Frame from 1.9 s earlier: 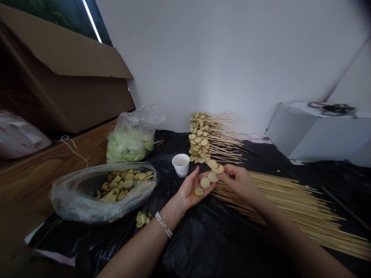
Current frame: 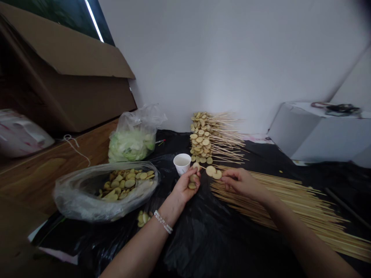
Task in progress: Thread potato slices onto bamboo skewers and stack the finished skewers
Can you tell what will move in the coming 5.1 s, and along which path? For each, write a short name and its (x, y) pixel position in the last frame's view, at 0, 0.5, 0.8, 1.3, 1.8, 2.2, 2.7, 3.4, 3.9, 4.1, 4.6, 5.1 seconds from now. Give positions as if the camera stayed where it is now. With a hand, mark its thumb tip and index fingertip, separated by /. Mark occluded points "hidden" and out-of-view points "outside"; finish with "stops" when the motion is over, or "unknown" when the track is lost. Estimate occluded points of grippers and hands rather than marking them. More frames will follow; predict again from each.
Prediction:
right hand: (221, 179)/(223, 186) (224, 178)/(227, 186) (224, 178)/(227, 187) (225, 179)/(229, 189) (225, 179)/(230, 190) (225, 180)/(228, 190) (222, 181)/(223, 190) (222, 181)/(223, 189) (223, 179)/(224, 187) (222, 179)/(223, 185) (221, 180)/(221, 185) (219, 181)/(220, 187)

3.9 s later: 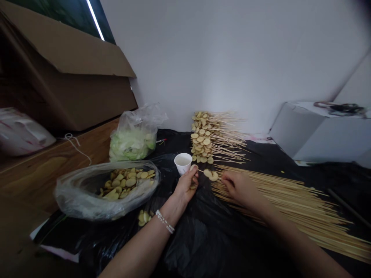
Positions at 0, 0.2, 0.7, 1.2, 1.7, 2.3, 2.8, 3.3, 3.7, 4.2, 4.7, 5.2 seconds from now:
bamboo skewer with potato slices: (214, 176) (214, 175) (214, 176) (214, 177) (214, 177) (213, 178) (214, 170) (212, 169) (229, 149) (258, 137) (210, 137) (210, 139)
pale round potato slice: (195, 168) (194, 168) (195, 168) (196, 169) (197, 169) (199, 169) (201, 161) (196, 165) (220, 143) (251, 126) (201, 133) hidden
left hand: (197, 168)/(195, 168) (197, 167)/(194, 168) (198, 168)/(196, 169) (199, 169)/(198, 170) (202, 169)/(201, 170) (203, 169)/(201, 170) (197, 163)/(202, 168) (199, 167)/(198, 167) (204, 171)/(204, 169) stops
right hand: (224, 179)/(225, 187) (223, 179)/(224, 185) (222, 179)/(222, 185) (220, 181)/(221, 187) (219, 181)/(220, 188) (218, 181)/(221, 189) (222, 176)/(219, 179) (228, 172)/(225, 175) (243, 160)/(241, 160) (265, 150)/(265, 150) (217, 139)/(215, 140) (219, 143)/(217, 144)

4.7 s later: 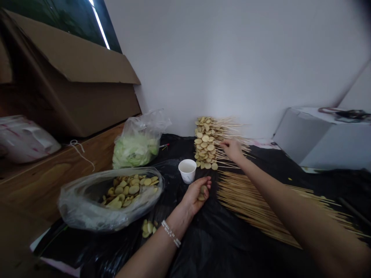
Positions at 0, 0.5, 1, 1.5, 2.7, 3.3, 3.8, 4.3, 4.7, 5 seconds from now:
bamboo skewer: hidden hidden hidden hidden (231, 173) (229, 175) (220, 172) (216, 175) stops
round potato slice: (203, 190) (204, 190) (200, 184) (205, 184) (208, 180) (207, 181) (208, 179) (206, 177) stops
left hand: (208, 179)/(209, 177) (207, 179)/(209, 177) (202, 177)/(206, 171) (208, 187)/(209, 172) (208, 179)/(209, 176) (207, 178)/(209, 176) stops
right hand: (222, 144)/(219, 145) (224, 149)/(222, 150) (242, 165)/(239, 165) (239, 182)/(235, 185) (237, 182)/(238, 187) (234, 180)/(234, 183) (225, 176)/(220, 174) (225, 181)/(216, 175) stops

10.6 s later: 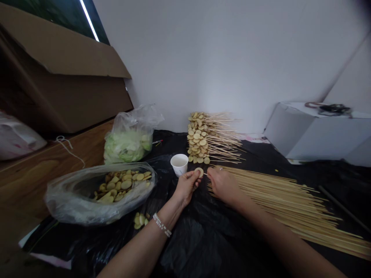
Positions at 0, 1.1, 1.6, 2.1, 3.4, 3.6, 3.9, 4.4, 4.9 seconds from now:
right hand: (210, 176)/(209, 178) (212, 174)/(211, 179) (211, 176)/(210, 179) (211, 178)/(209, 179) (209, 175)/(209, 180) (209, 175)/(209, 183) (209, 176)/(209, 179) (210, 175)/(209, 183) (209, 178)/(208, 187)

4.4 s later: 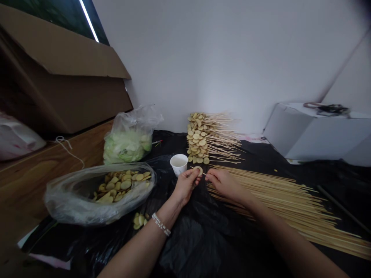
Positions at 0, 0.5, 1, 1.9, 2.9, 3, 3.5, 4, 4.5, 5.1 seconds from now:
bamboo skewer: (205, 175) (204, 173) (203, 173) (205, 172) (219, 166) (219, 168) (221, 173) stops
round potato slice: (198, 171) (203, 173) (201, 173) (204, 171) (219, 166) (220, 168) (222, 173) (221, 173) stops
yellow potato slice: hidden hidden hidden (197, 190) (191, 187) stops
pale potato slice: hidden hidden hidden (201, 180) (194, 179) (193, 179) (194, 172) stops
left hand: (200, 169)/(201, 174) (205, 172)/(206, 178) (205, 172)/(205, 177) (191, 165)/(206, 166) (197, 171)/(197, 169) stops
right hand: (209, 175)/(209, 183) (208, 178)/(208, 187) (208, 178)/(207, 183) (205, 180)/(206, 182) (226, 169)/(229, 176) (228, 170)/(231, 177) (229, 173)/(232, 180) stops

